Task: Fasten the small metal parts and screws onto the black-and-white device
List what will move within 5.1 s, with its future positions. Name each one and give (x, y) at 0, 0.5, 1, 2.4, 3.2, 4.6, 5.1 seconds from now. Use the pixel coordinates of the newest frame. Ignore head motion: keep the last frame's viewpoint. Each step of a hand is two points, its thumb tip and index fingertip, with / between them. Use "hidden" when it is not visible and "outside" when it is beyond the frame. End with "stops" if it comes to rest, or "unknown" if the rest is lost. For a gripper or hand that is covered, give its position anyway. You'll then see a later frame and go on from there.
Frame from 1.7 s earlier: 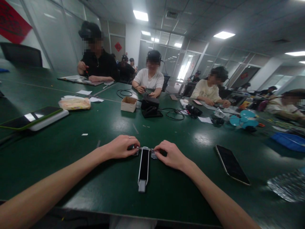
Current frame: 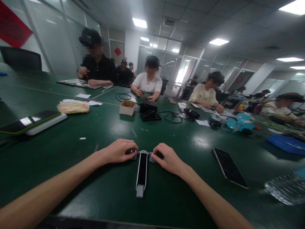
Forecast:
right hand: (152, 156)/(154, 157) (152, 157)/(152, 156) (152, 156)/(152, 155) (152, 154)/(150, 155) (153, 153)/(153, 155) (155, 154)/(152, 155) (162, 148)/(160, 148)

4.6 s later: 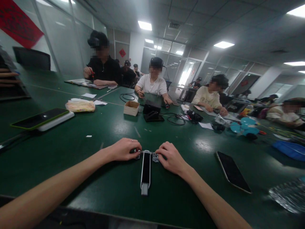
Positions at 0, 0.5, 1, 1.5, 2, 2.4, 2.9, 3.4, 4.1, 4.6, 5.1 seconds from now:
left hand: (139, 153)/(140, 153) (139, 152)/(139, 151) (137, 153)/(139, 153) (141, 153)/(143, 151) (148, 159)/(148, 157) (143, 155)/(145, 154) (138, 150)/(137, 150) (137, 155)/(137, 152) stops
right hand: (158, 154)/(155, 155) (165, 149)/(163, 149) (161, 151)/(160, 151) (151, 159)/(151, 159) (151, 158)/(149, 160) (150, 159)/(149, 158) (157, 153)/(156, 154) (156, 155)/(156, 156) stops

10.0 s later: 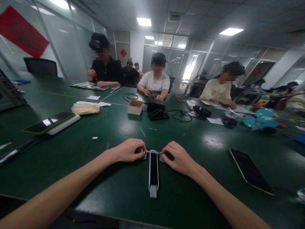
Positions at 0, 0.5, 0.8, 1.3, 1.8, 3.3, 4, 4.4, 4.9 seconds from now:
left hand: (145, 154)/(144, 153) (144, 153)/(144, 153) (145, 154)/(144, 154) (145, 154)/(143, 153) (144, 154)/(143, 154) (145, 146)/(144, 150) stops

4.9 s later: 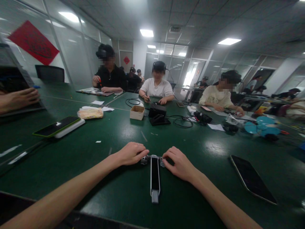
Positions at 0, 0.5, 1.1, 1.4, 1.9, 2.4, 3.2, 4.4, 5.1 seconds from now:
black-and-white device with metal hinges: (155, 176) (155, 176) (154, 174) (167, 159) (208, 143) stops
left hand: (149, 152)/(143, 158) (149, 152)/(142, 158) (144, 144)/(139, 150) (141, 142)/(137, 148) (141, 143)/(137, 148) (141, 145)/(138, 148) stops
right hand: (164, 160)/(163, 161) (164, 160)/(163, 162) (147, 173)/(154, 169) (163, 157)/(168, 156) (208, 142)/(211, 142) (202, 135)/(202, 136) (205, 135)/(204, 134) (204, 135)/(203, 136) (204, 136)/(202, 136)

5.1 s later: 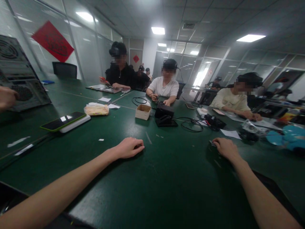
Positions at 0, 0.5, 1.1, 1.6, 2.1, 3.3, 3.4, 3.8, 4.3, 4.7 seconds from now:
black-and-white device with metal hinges: (218, 149) (219, 155) (229, 153) (228, 154) (227, 154) (226, 154) (226, 153) (224, 152) (226, 151) (227, 153)
right hand: (215, 142)/(213, 143) (210, 139)/(211, 140) (205, 139)/(202, 138) (229, 145)/(227, 141) (226, 144)/(229, 146) (223, 142)/(233, 147) (221, 144)/(230, 149) (216, 145)/(224, 150) (218, 145)/(226, 146) (218, 145)/(223, 147)

